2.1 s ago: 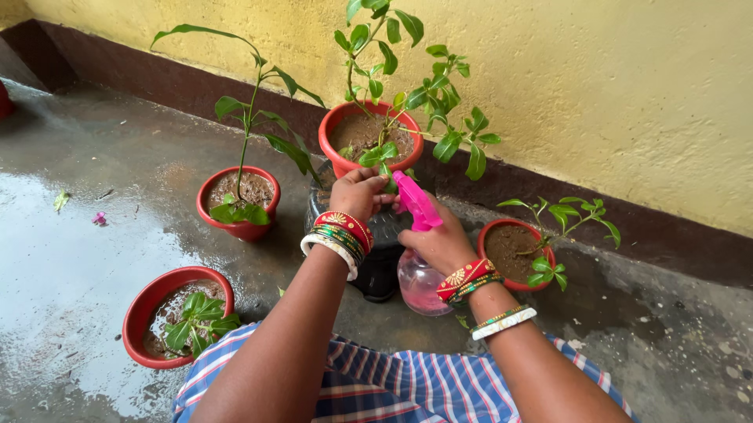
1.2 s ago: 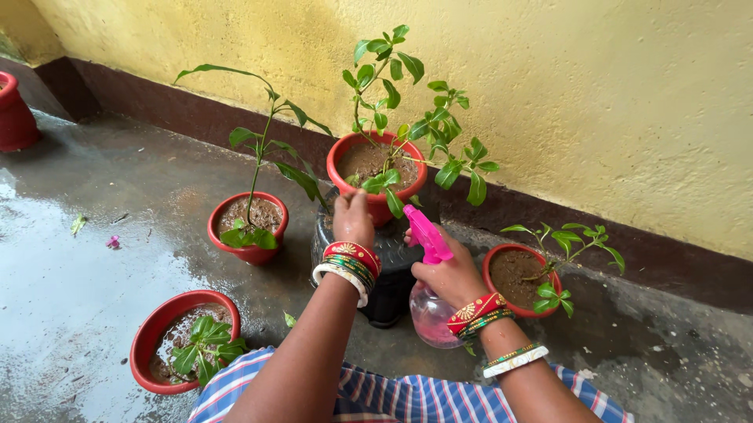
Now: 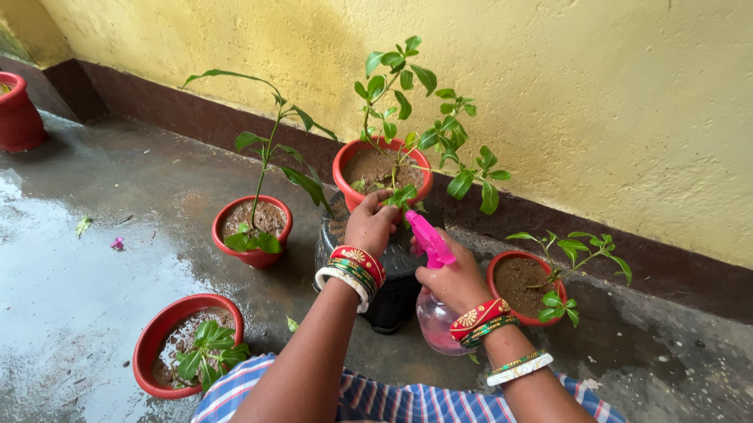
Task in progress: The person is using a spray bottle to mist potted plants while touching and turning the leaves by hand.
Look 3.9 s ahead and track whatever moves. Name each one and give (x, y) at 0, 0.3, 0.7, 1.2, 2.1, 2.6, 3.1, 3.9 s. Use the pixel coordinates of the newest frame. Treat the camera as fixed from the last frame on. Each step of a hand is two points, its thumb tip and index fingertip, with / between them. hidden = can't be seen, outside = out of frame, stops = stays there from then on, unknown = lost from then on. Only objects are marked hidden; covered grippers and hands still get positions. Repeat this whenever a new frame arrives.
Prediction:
pink spray bottle: (440, 289) (441, 290) (443, 286) (451, 272) (450, 280) (450, 280) (452, 277) (451, 273)
left hand: (391, 211)/(390, 197) (384, 209)/(392, 204) (389, 200)/(390, 193) (412, 151)/(397, 138) (404, 189)/(402, 176) (398, 199)/(416, 180) (405, 179)/(405, 176) (410, 190)/(409, 164)
right hand: (422, 273)/(416, 242) (422, 272)/(415, 239) (424, 267)/(419, 234) (436, 253)/(434, 214) (431, 259)/(425, 226) (433, 261)/(427, 227) (435, 258)/(433, 220) (435, 253)/(431, 215)

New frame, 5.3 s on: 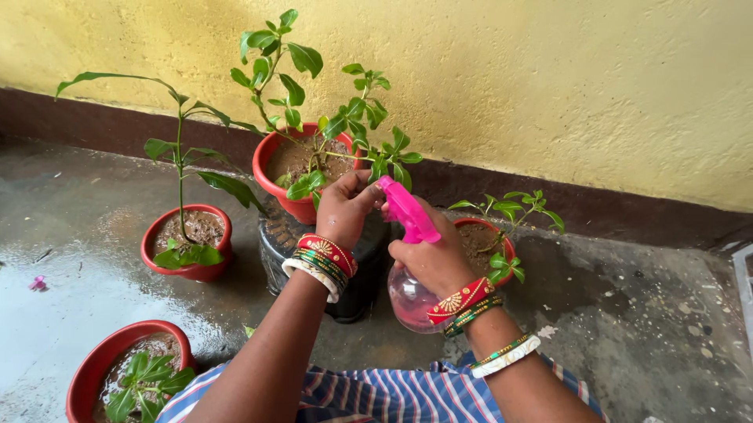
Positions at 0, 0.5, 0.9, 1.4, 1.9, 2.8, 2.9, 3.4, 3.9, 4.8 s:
pink spray bottle: (416, 263) (418, 260) (421, 262) (418, 257) (426, 253) (414, 253) (414, 252) (408, 235) stops
left hand: (380, 186)/(383, 177) (376, 184)/(382, 184) (366, 182)/(372, 181) (370, 190)/(377, 187) (342, 189)/(355, 181) (299, 178)/(293, 168) (282, 178)/(270, 168) (297, 203)/(299, 180) (313, 200)/(309, 199) (333, 196)/(320, 196)
right hand: (396, 246)/(387, 204) (390, 243)/(390, 205) (394, 244)/(394, 200) (391, 237)/(393, 192) (402, 231)/(403, 197) (387, 233)/(385, 200) (388, 232)/(386, 198) (382, 219)/(378, 184) (380, 214)/(376, 183) (385, 219)/(380, 183)

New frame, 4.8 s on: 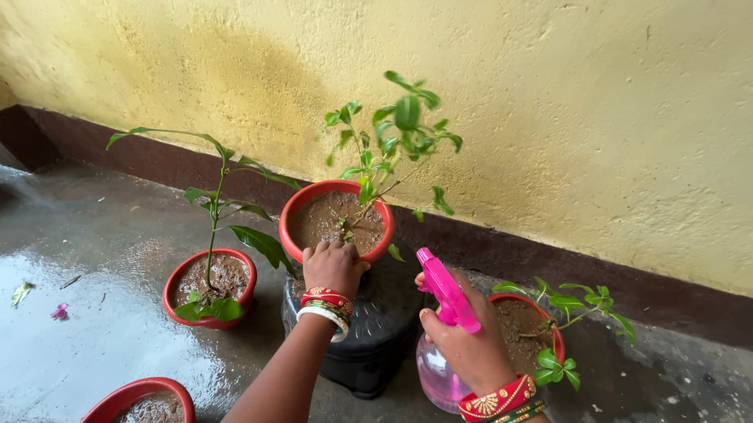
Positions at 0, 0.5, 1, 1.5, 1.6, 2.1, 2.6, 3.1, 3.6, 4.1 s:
pink spray bottle: (449, 337) (436, 329) (436, 326) (433, 325) (430, 327) (422, 338) (411, 331) stops
left hand: (367, 265)/(354, 263) (364, 225)/(354, 206) (375, 209)/(343, 178) (377, 211)/(347, 185) (377, 212)/(356, 188) (355, 212)/(353, 213) (352, 214)/(348, 197) (352, 214)/(351, 215) (344, 220)/(354, 214) (340, 221)/(356, 212)
right hand: (426, 314)/(423, 271) (412, 302)/(413, 263) (415, 300)/(416, 262) (410, 300)/(408, 264) (406, 302)/(404, 264) (396, 313)/(393, 275) (387, 307)/(381, 275) (384, 305)/(377, 273) (387, 309)/(379, 275) (383, 301)/(384, 274)

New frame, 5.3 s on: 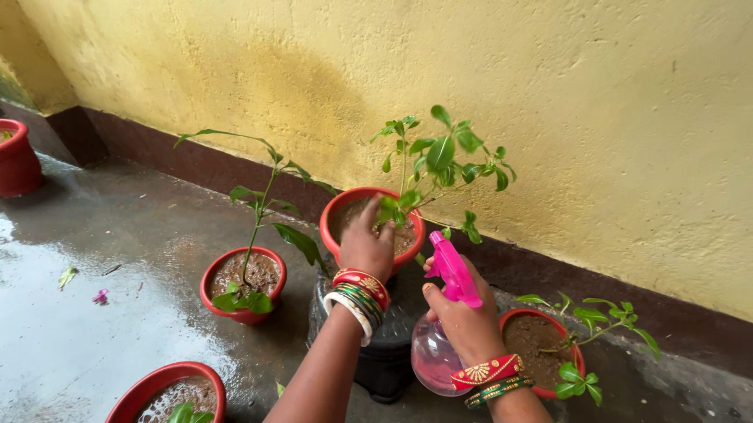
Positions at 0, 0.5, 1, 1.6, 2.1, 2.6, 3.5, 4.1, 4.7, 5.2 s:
pink spray bottle: (446, 320) (466, 326) (470, 360) (463, 374) (458, 370) (454, 366) (454, 367) (462, 368) (459, 366) (456, 361)
left hand: (391, 225)/(376, 196) (447, 222)/(421, 174) (425, 247)/(415, 210) (414, 252)/(402, 235) (400, 244)/(405, 235) (410, 258)/(409, 240) (393, 252)/(394, 226) (399, 252)/(402, 228) (385, 235)/(401, 227) (404, 253)/(398, 214)
right hand: (427, 287)/(432, 260) (446, 295)/(452, 268) (441, 323)/(442, 296) (437, 336)/(436, 308) (432, 336)/(430, 301) (431, 337)/(430, 294) (428, 336)/(426, 297) (434, 341)/(430, 304) (434, 336)/(432, 298) (432, 326)/(432, 295)

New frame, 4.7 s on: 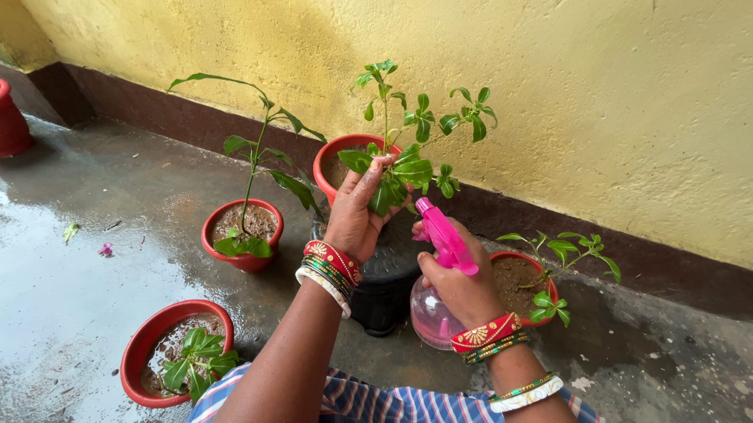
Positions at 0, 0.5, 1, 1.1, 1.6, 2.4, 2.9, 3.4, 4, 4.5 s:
pink spray bottle: (444, 281) (440, 277) (451, 268) (450, 266) (450, 257) (447, 270) (441, 262) (445, 250) (456, 242) (444, 237)
red pot with tall branching leafy plant: (362, 170) (362, 170) (362, 170) (362, 170) (356, 177) (365, 178) (366, 167) (364, 173) (382, 177) (383, 177)
left hand: (375, 166)/(390, 160) (394, 184)/(387, 148) (367, 180)/(363, 161) (366, 192)/(347, 176) (354, 209)/(307, 212) (341, 210)/(304, 190) (343, 198)/(329, 188) (341, 209)/(316, 213) (347, 199)/(331, 190) (274, 206)/(298, 209)
right hand: (421, 256)/(419, 223) (419, 249)/(420, 221) (431, 240)/(433, 213) (430, 238)/(431, 212) (429, 240)/(431, 206) (426, 250)/(426, 218) (420, 241)/(417, 212) (425, 229)/(428, 200) (432, 222)/(442, 193) (415, 213)/(425, 181)

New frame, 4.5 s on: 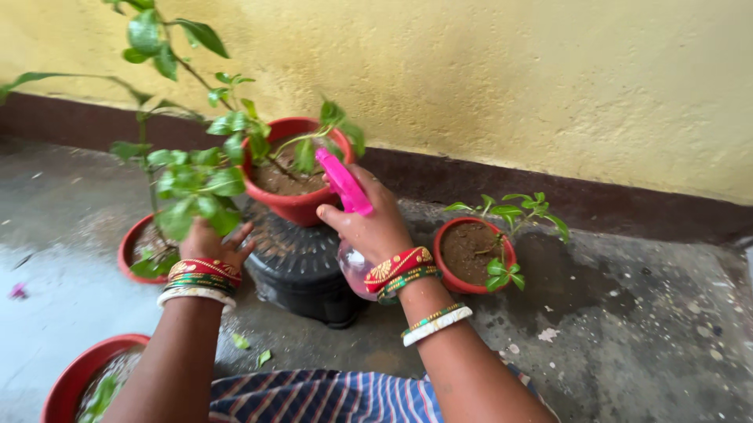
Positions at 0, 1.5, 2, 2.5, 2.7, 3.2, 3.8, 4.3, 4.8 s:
pink spray bottle: (359, 230) (334, 272) (332, 275) (328, 275) (333, 271) (332, 276) (361, 252) (372, 233) (370, 231)
left hand: (186, 214)/(221, 210) (257, 203)/(238, 184) (265, 219)/(240, 185) (253, 215)/(239, 186) (263, 214)/(244, 189) (266, 217)/(260, 194) (275, 215)/(264, 213) (284, 188)/(276, 188) (281, 192)/(275, 190)
right hand: (320, 208)/(329, 169) (291, 257)/(287, 222) (288, 260)/(283, 216) (284, 255)/(274, 209) (293, 246)/(288, 210) (287, 253)/(278, 216) (324, 220)/(325, 194) (338, 206)/(341, 180) (336, 207)/(339, 180)

